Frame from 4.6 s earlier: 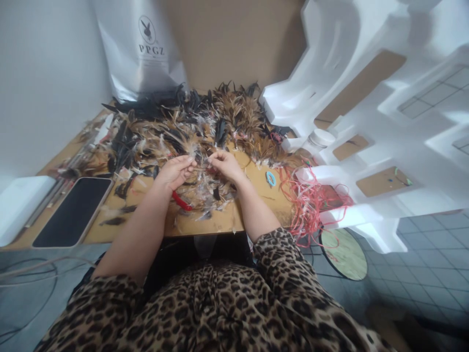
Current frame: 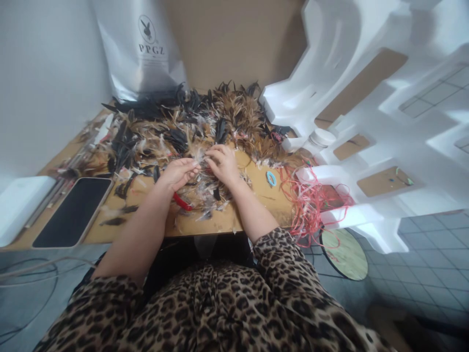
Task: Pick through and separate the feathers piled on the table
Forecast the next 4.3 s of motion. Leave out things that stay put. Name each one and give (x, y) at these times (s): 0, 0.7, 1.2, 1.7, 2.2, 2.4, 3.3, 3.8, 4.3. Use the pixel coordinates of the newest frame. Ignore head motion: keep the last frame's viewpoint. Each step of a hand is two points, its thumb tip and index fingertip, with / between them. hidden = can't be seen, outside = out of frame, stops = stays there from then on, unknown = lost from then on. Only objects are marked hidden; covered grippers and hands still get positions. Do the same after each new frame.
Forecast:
bunch of brown and white feathers: (197, 152) (201, 151) (200, 151) (194, 147) (185, 144) stops
left hand: (198, 164)/(197, 164) (202, 166)/(202, 166) (203, 166)/(202, 168) (197, 160)/(197, 162) (190, 157)/(190, 157) (193, 159)/(193, 158) (190, 157)/(190, 157) (188, 154)/(186, 153) (191, 156)/(191, 156)
right hand: (207, 158)/(206, 155) (202, 160)/(201, 161) (202, 159)/(205, 158) (218, 147)/(217, 150) (224, 157)/(224, 160) (213, 161)/(219, 157) (221, 153)/(221, 154) (222, 148)/(225, 144) (202, 171)/(207, 172)

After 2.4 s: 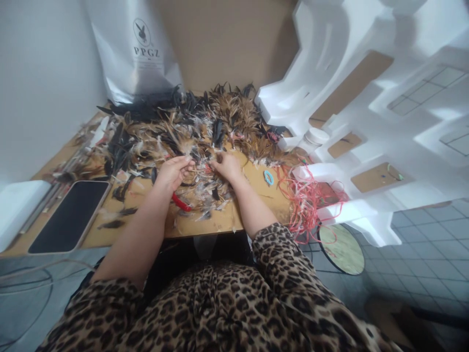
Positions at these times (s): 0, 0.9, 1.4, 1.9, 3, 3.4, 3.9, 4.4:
bunch of brown and white feathers: (185, 147) (181, 146) (179, 143) (182, 145) (194, 151) (196, 153) (190, 150) (190, 150)
left hand: (191, 159)/(191, 159) (188, 158)/(188, 158) (185, 155)/(184, 154) (188, 157)/(189, 157) (199, 164)/(199, 163) (201, 166)/(200, 165) (197, 163)/(195, 163) (197, 163)/(196, 162)
right hand: (211, 162)/(216, 158) (218, 153)/(218, 154) (219, 148)/(222, 144) (200, 171)/(205, 172) (200, 157)/(202, 160) (200, 158)/(202, 161) (215, 171)/(215, 173) (210, 164)/(213, 167)

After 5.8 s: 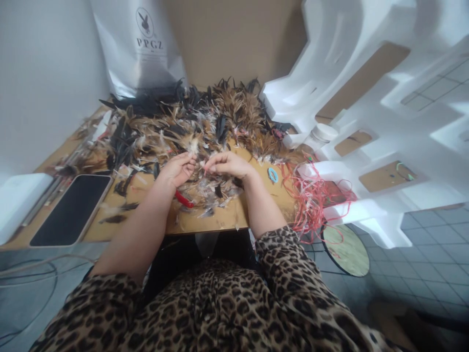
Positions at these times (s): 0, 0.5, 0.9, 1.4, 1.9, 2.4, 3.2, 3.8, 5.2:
bunch of brown and white feathers: (191, 144) (201, 146) (201, 146) (203, 146) (186, 140) (189, 141) (187, 140) (196, 146) (201, 146)
left hand: (194, 156)/(193, 155) (205, 162)/(204, 162) (206, 164)/(205, 165) (207, 163)/(207, 163) (193, 152)/(192, 152) (195, 155)/(195, 154) (194, 153)/(192, 153) (199, 162)/(200, 160) (204, 162)/(204, 162)
right hand: (211, 167)/(208, 165) (204, 156)/(208, 158) (202, 155)/(206, 158) (202, 154)/(207, 158) (219, 161)/(221, 164) (220, 166)/(225, 167) (216, 164)/(218, 164) (217, 152)/(215, 153) (203, 152)/(209, 157)

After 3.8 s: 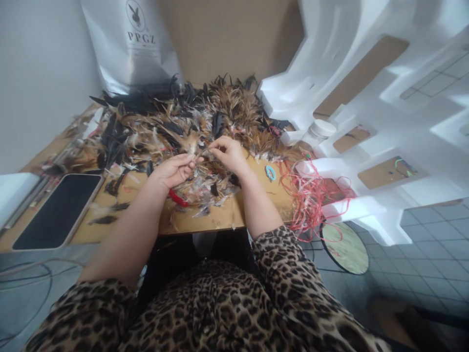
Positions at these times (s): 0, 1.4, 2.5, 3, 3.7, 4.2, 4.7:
bunch of brown and white feathers: (190, 143) (195, 143) (178, 136) (181, 137) (193, 143) stops
left hand: (193, 160)/(194, 158) (199, 159)/(198, 160) (186, 150)/(185, 149) (188, 151)/(187, 150) (198, 159)/(199, 159) (196, 159)/(197, 157) (199, 160)/(200, 161)
right hand: (212, 150)/(210, 150) (197, 149)/(204, 154) (210, 156)/(207, 158) (206, 165)/(206, 165) (199, 151)/(205, 155) stops

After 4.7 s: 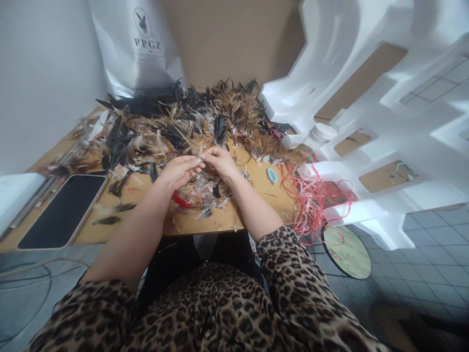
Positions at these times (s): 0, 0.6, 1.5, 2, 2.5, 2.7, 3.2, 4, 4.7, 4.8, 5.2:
bunch of brown and white feathers: (198, 146) (174, 135) (187, 144) (190, 142) (197, 141) (197, 142) (194, 144) (197, 148) stops
left hand: (202, 162)/(202, 163) (185, 148)/(183, 148) (191, 158)/(192, 155) (194, 157)/(193, 156) (200, 157)/(197, 159) (200, 158)/(197, 159) (197, 160)/(200, 158) (202, 162)/(201, 164) stops
right hand: (199, 154)/(204, 158) (203, 160)/(203, 161) (204, 155)/(201, 156) (205, 151)/(204, 153) (201, 153)/(203, 156) (201, 154)/(204, 156) (200, 153)/(202, 156) (205, 148)/(209, 149) (200, 153)/(202, 149) stops

